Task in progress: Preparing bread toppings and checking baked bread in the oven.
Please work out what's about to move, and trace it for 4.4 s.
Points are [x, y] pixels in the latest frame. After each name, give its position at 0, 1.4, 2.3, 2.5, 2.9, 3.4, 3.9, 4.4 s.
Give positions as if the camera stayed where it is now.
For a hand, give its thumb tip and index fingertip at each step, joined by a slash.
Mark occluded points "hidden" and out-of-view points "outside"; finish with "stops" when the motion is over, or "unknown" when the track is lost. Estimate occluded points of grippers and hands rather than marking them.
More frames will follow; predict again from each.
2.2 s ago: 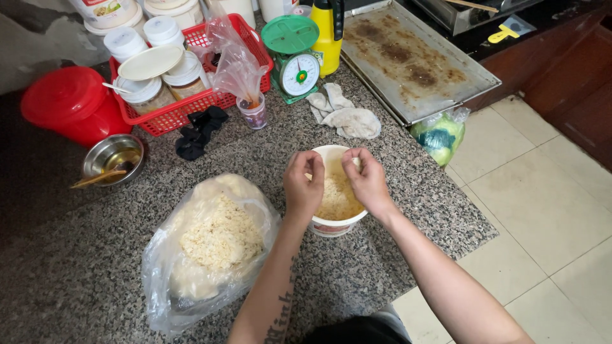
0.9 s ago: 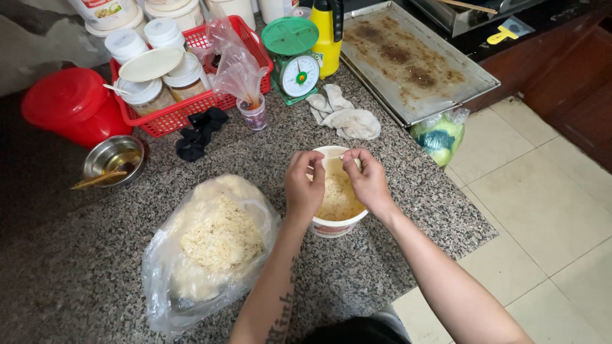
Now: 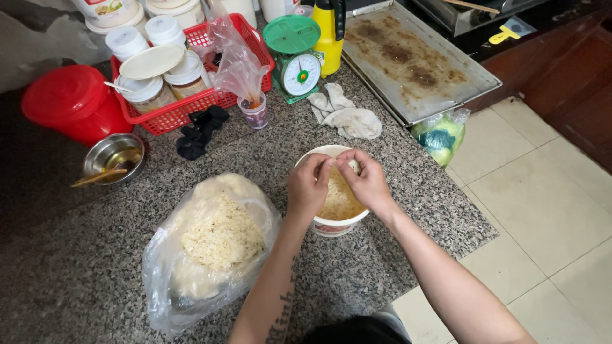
left hand: [331, 161]/[329, 161] [335, 166]/[332, 163] [327, 159]/[327, 158] [325, 159]/[324, 159] [333, 161]/[328, 157] [325, 160]/[323, 155] [317, 154]/[317, 156] [330, 161]/[327, 161]
right hand: [338, 162]/[338, 160] [339, 165]/[336, 146] [339, 161]/[333, 162] [336, 164]/[334, 166] [340, 159]/[336, 165] [339, 160]/[333, 163] [342, 158]/[338, 164] [334, 163]/[331, 163]

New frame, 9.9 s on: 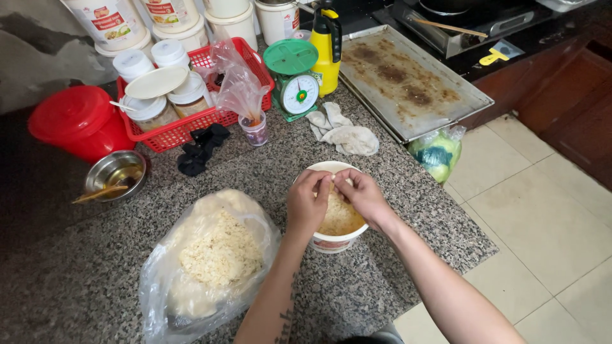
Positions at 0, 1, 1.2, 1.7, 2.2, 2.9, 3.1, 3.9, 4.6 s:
clump of pale meat floss: [333, 178] [333, 175] [349, 177] [333, 174] [336, 178] [366, 181] [355, 184] [353, 176] hidden
left hand: [329, 178]/[328, 176] [325, 174]/[324, 175] [313, 169]/[314, 170] [329, 173]/[329, 169] [332, 178]/[328, 179] [341, 184]/[339, 180] [342, 185]/[340, 181] [318, 176]/[320, 177] [251, 194]/[256, 190]
right hand: [335, 179]/[332, 184] [341, 175]/[339, 176] [350, 168]/[346, 169] [335, 180]/[332, 183] [338, 178]/[338, 179] [355, 177]/[354, 177] [348, 185]/[349, 183] [359, 174]/[356, 176] [312, 180]/[310, 190]

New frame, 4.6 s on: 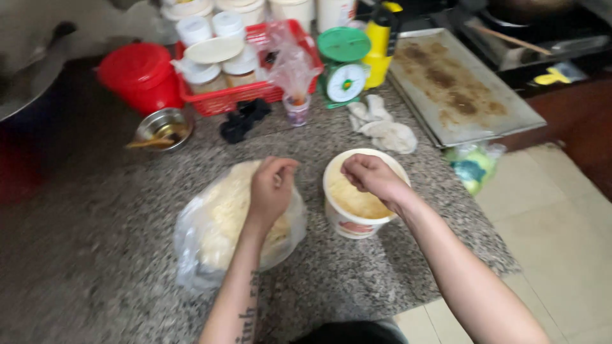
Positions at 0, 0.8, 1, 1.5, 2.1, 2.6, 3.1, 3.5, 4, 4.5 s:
left hand: [290, 167]/[295, 163] [316, 190]/[302, 162] [443, 205]/[433, 157] outside outside unknown
right hand: [348, 165]/[344, 174] [319, 160]/[292, 165] [425, 160]/[395, 148] outside unknown

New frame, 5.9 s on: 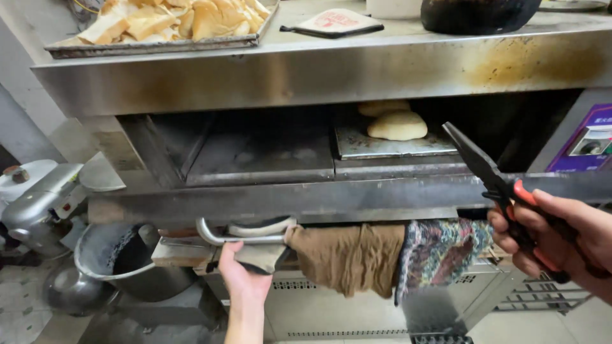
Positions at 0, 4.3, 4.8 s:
red and black pliers: [507, 191] [507, 195] [515, 281]
beige pot holder with black trim: [260, 244] [319, 332] [239, 297]
steel oven door: [335, 203] [332, 223] [332, 223]
metal baking tray with three bread rolls: [397, 134] [397, 134] [413, 202]
left hand: [238, 241]/[244, 222] outside/[298, 342] [217, 303]/[224, 286]
right hand: [541, 191]/[537, 232] [504, 191]/[520, 206] [512, 275]/[547, 309]

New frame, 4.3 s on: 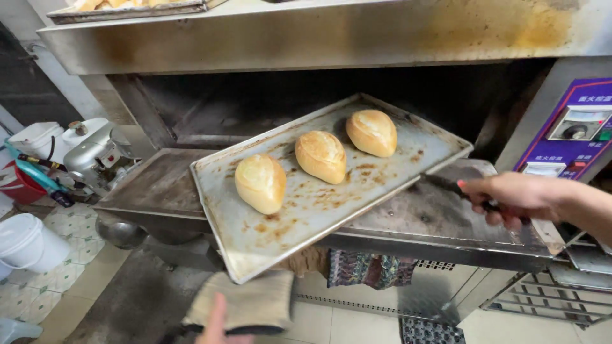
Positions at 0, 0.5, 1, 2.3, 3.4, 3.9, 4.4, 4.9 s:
red and black pliers: [466, 191] [419, 283] [376, 257] [574, 334] [358, 231] [384, 149] [390, 144] [341, 157]
beige pot holder with black trim: [244, 302] [145, 251] [268, 277] [266, 256] hidden hidden hidden [188, 263]
steel oven door: [320, 205] [320, 205] [320, 205] [320, 205] [320, 205] [320, 205] [320, 205] [232, 201]
metal baking tray with three bread rolls: [325, 177] [325, 181] [283, 172] [372, 200] [308, 148] [348, 107] [357, 104] [297, 102]
left hand: [211, 321]/[224, 307] [121, 253]/[140, 240] [244, 279]/[257, 268] [258, 238]/[280, 233] unknown
right hand: [462, 186]/[478, 205] [416, 276]/[444, 320] [390, 253]/[399, 286] [600, 341]/outside [365, 221]/[369, 239] [387, 142]/[393, 148] [390, 135]/[398, 141] [347, 145]/[350, 166]

